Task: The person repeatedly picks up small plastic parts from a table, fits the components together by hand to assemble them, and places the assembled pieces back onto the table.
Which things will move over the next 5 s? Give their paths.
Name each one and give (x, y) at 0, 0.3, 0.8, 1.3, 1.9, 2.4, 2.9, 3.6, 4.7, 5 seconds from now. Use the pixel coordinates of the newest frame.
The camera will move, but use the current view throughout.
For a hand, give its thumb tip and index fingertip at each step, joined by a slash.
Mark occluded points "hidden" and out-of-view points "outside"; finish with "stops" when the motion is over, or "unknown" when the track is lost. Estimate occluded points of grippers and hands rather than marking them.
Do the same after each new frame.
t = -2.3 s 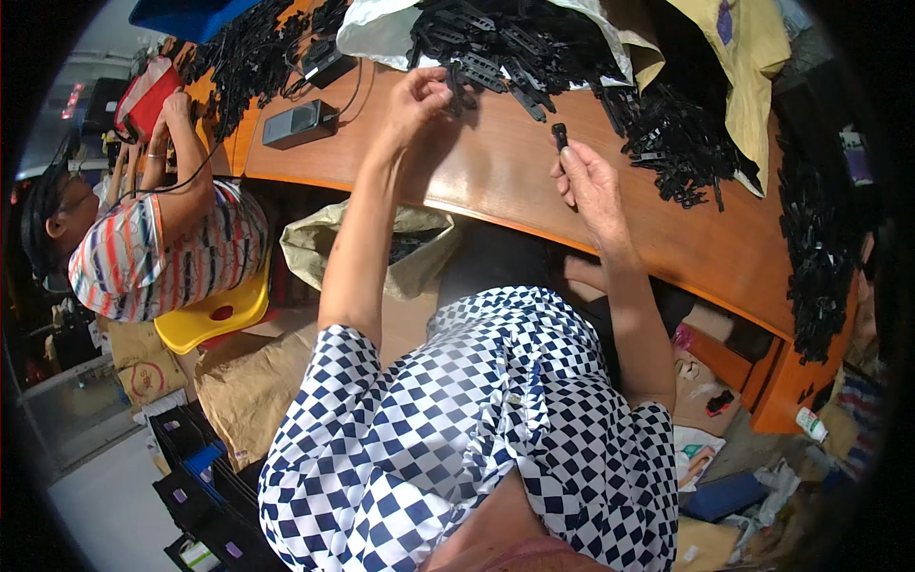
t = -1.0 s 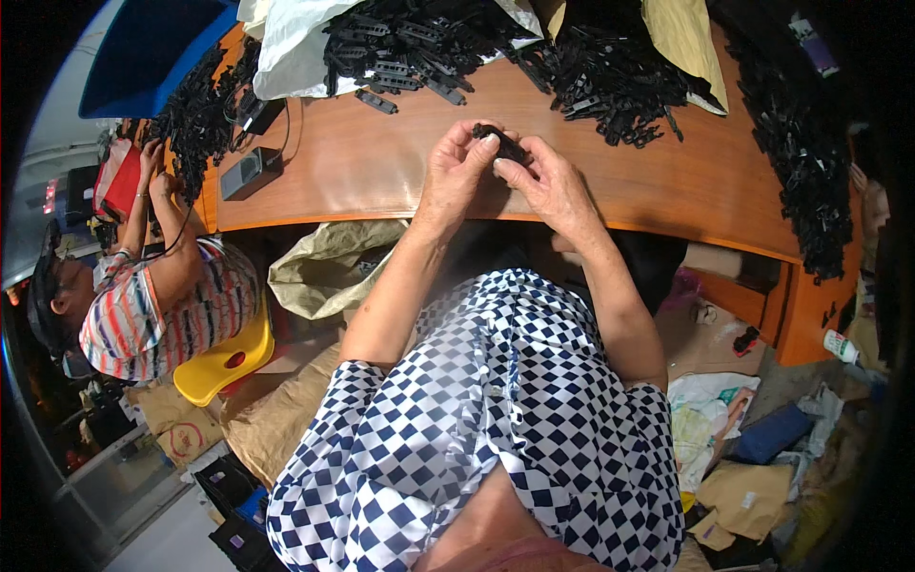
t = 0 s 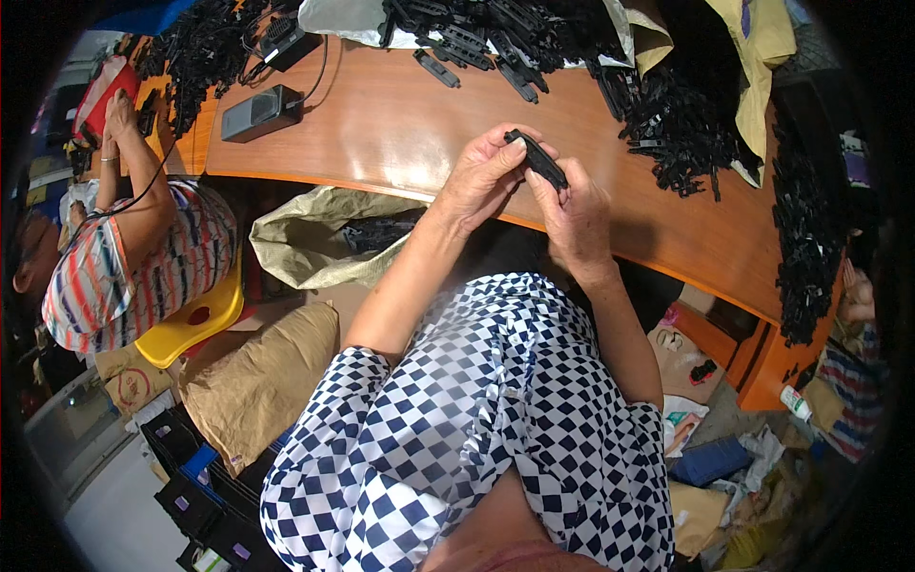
black slotted plastic base: (535, 157) (511, 156) hidden hidden hidden hidden hidden hidden hidden hidden
thin black plastic lever: (539, 160) (514, 158) hidden hidden hidden hidden hidden hidden hidden hidden
black slotted plastic base: (436, 69) (436, 69) (446, 76) (459, 80) (558, 112) (565, 115) (551, 120) (514, 133) hidden hidden
thin black plastic lever: hidden hidden hidden (597, 131) (585, 134) (576, 129) (556, 123) (518, 135) hidden hidden
left hand: (519, 142)/(536, 137) (494, 118)/(498, 124) (453, 57)/(416, 53) (476, 89)/(470, 76) (566, 110)/(561, 96) (577, 125)/(573, 106) (549, 118)/(550, 98) (511, 133)/(511, 110) (381, 177)/(373, 159) (503, 92)/(518, 81)
right hand: (529, 177)/(548, 174) (551, 179)/(569, 167) (658, 144)/(658, 140) (602, 136)/(605, 129) (580, 140)/(585, 128) (573, 137)/(577, 130) (552, 146)/(577, 130) (517, 153)/(526, 151) (623, 115)/(616, 104) (629, 121)/(623, 111)

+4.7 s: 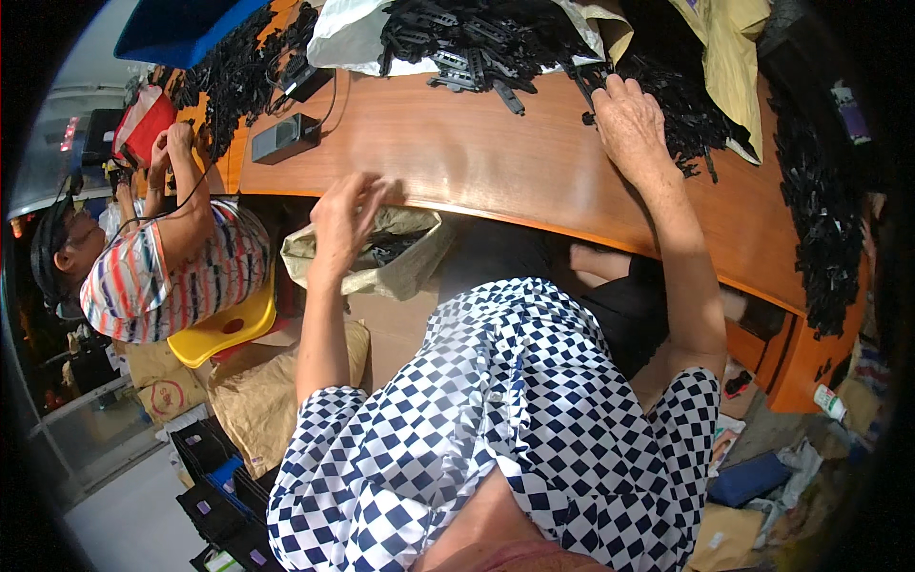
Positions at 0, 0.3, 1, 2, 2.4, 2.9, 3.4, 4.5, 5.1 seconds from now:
black slotted plastic base: (509, 97) (512, 101) (524, 131) (552, 137) (549, 151) (549, 149) (566, 171) hidden hidden
thin black plastic lever: hidden (599, 104) (554, 137) (558, 145) (553, 157) (553, 158) (569, 179) hidden hidden
pair of black plastic bases: hidden hidden (442, 100) (442, 100) (442, 100) (442, 100) (442, 100) (404, 96) (518, 142)
thin black plastic lever: hidden hidden hidden hidden hidden hidden hidden (719, 161) (549, 142)
left hand: (385, 194)/(377, 178) (492, 106)/(506, 94) (533, 146)/(542, 124) (560, 141)/(553, 133) (549, 150)/(546, 135) (551, 155)/(550, 143) (549, 159)/(570, 146) (421, 98)/(409, 94) (544, 148)/(543, 120)
right hand: (611, 112)/(604, 103) (618, 117)/(612, 109) (560, 144)/(551, 124) (563, 158)/(568, 154) (546, 172)/(555, 156) (546, 178)/(548, 167) (556, 194)/(576, 189) (710, 167)/(714, 155) (564, 168)/(561, 151)

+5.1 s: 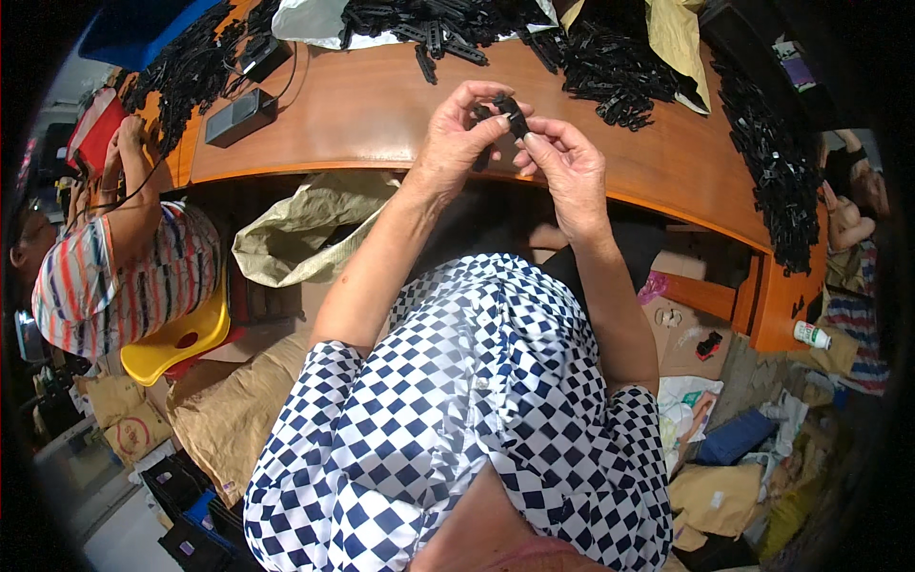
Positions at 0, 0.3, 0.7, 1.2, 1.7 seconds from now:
pair of black plastic bases: (483, 114) (489, 116) (508, 130) (502, 130) (487, 142)
thin black plastic lever: (512, 116) (525, 116) (533, 119) (533, 133) (513, 145)
left hand: (508, 121)/(505, 96) (520, 113)/(519, 92) (534, 127)/(532, 103) (531, 127)/(534, 111) (498, 142)/(506, 116)
right hand: (528, 140)/(523, 125) (534, 130)/(532, 117) (544, 140)/(542, 130) (542, 146)/(546, 133) (500, 163)/(514, 147)

